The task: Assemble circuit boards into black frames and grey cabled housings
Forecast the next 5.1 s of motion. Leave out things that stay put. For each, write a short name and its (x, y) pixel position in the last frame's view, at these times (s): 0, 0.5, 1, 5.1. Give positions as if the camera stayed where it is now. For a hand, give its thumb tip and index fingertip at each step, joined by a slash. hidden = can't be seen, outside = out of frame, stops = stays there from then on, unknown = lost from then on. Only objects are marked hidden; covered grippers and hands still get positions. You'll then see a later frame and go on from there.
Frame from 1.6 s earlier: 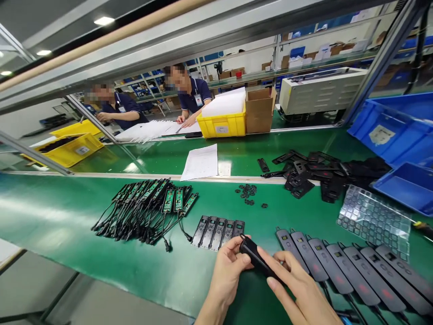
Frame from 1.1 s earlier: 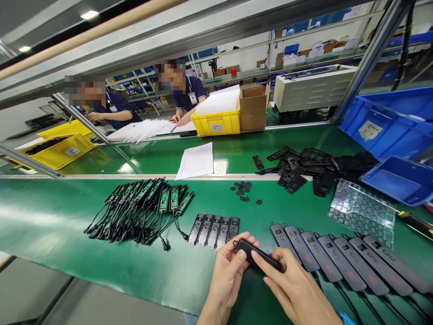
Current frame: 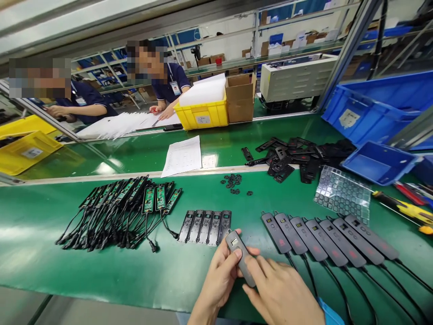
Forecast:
circuit board in black cabled housing: (242, 259) (261, 229) (261, 229) hidden
grey front cover: (241, 256) (262, 227) stops
circuit board in black cabled housing: (173, 200) (172, 199) (92, 199) hidden
left hand: (240, 248)/(238, 231) (170, 210)/(170, 208) (107, 207)/(106, 210) (165, 216)/(170, 214)

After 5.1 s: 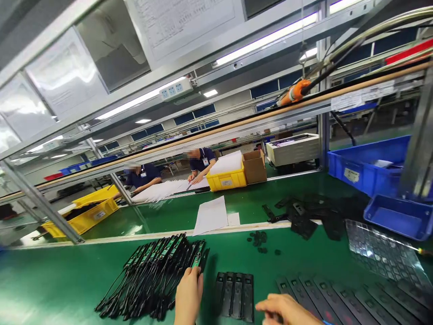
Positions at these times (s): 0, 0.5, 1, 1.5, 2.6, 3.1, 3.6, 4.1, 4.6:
circuit board in black cabled housing: (198, 257) (286, 276) (261, 284) (260, 290) (257, 293) (259, 296) (258, 306) (263, 305) (266, 314)
grey front cover: (248, 297) (246, 295) (255, 290) (258, 294) (256, 298) (259, 301) (258, 310) (263, 304) (265, 312)
left hand: (200, 276)/(203, 275) (240, 283)/(249, 265) (250, 284)/(246, 273) (247, 283)/(244, 270) (241, 286)/(238, 276) (247, 288)/(244, 280) (239, 294)/(239, 282) (258, 293)/(256, 277) (261, 296)/(259, 283)

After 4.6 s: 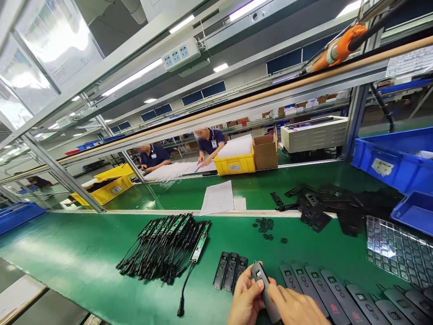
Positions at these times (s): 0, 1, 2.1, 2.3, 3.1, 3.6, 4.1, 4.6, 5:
circuit board in black cabled housing: (267, 294) hidden hidden hidden (277, 272) (277, 272) hidden hidden hidden
grey front cover: (266, 292) (279, 268) stops
circuit board in black cabled housing: (200, 244) (278, 263) (265, 266) (263, 267) (257, 276) (268, 277) (268, 277) (268, 277) hidden
grey front cover: (241, 270) (243, 271) (263, 265) (262, 266) (256, 272) (267, 279) stops
circuit board in black cabled housing: hidden (205, 230) (205, 230) (205, 230) (205, 230) (206, 233) (264, 263) (276, 253) (265, 260)
grey front cover: (231, 272) (231, 272) (231, 272) (231, 272) (231, 272) (231, 272) (237, 261) (242, 252) (263, 259)
left hand: (264, 280)/(262, 266) (236, 265)/(247, 253) (250, 256)/(250, 248) (251, 259)/(249, 252) (256, 265)/(258, 255) (204, 244)/(204, 242) (239, 262)/(243, 255) (237, 249)/(239, 236) (254, 253)/(255, 248)
right hand: (276, 317)/(265, 290) (275, 256)/(274, 261) (273, 280)/(266, 275) (274, 281)/(269, 278) (264, 303)/(255, 276) (261, 300)/(257, 276) (272, 262)/(255, 259) (280, 252)/(273, 248) (269, 270)/(259, 250)

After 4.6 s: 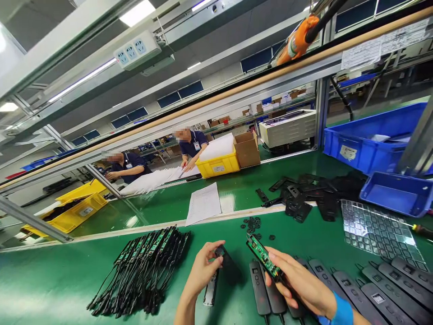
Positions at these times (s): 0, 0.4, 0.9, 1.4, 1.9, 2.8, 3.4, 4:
circuit board in black cabled housing: (264, 257) (254, 268) (252, 269) (251, 267) (244, 272) (249, 265) (251, 265) (244, 260)
grey front cover: (228, 265) (252, 273) (252, 273) (252, 271) (246, 278) (257, 272) (264, 274) (265, 269)
left hand: (225, 259)/(227, 243) (243, 260)/(244, 253) (238, 256)/(240, 251) (243, 256)/(244, 251) (232, 259)/(234, 254) (256, 274)/(253, 249) (257, 275)/(263, 257) (258, 273)/(261, 271)
right hand: (268, 254)/(262, 249) (259, 276)/(248, 256) (262, 280)/(251, 262) (268, 272)/(264, 276) (259, 266)/(255, 296) (258, 294)/(278, 296) (260, 293)/(275, 313) (265, 275)/(276, 308)

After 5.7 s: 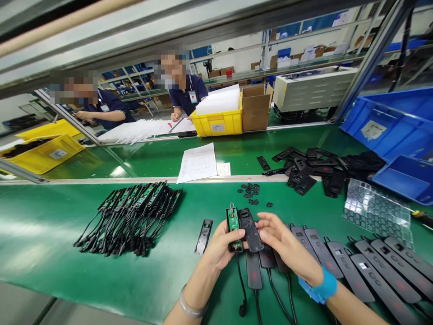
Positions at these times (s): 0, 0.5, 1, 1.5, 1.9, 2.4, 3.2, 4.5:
circuit board in black cabled housing: (234, 228) (262, 227) (258, 225) (256, 227) (258, 227) (252, 229) (259, 233) (254, 236)
grey front cover: (250, 230) (238, 217) (256, 228) (254, 230) (256, 230) (251, 232) (258, 231) (255, 233)
left hand: (249, 230)/(249, 225) (237, 204)/(239, 201) (247, 216)/(247, 209) (247, 219)/(246, 207) (249, 220)/(248, 208) (243, 217)/(245, 213) (250, 223)/(251, 205) (257, 225)/(254, 211)
right hand: (261, 230)/(256, 219) (278, 233)/(260, 243) (268, 235)/(257, 214) (267, 238)/(254, 219) (268, 239)/(254, 221) (265, 234)/(260, 235) (257, 246)/(275, 257) (254, 240)/(270, 257)

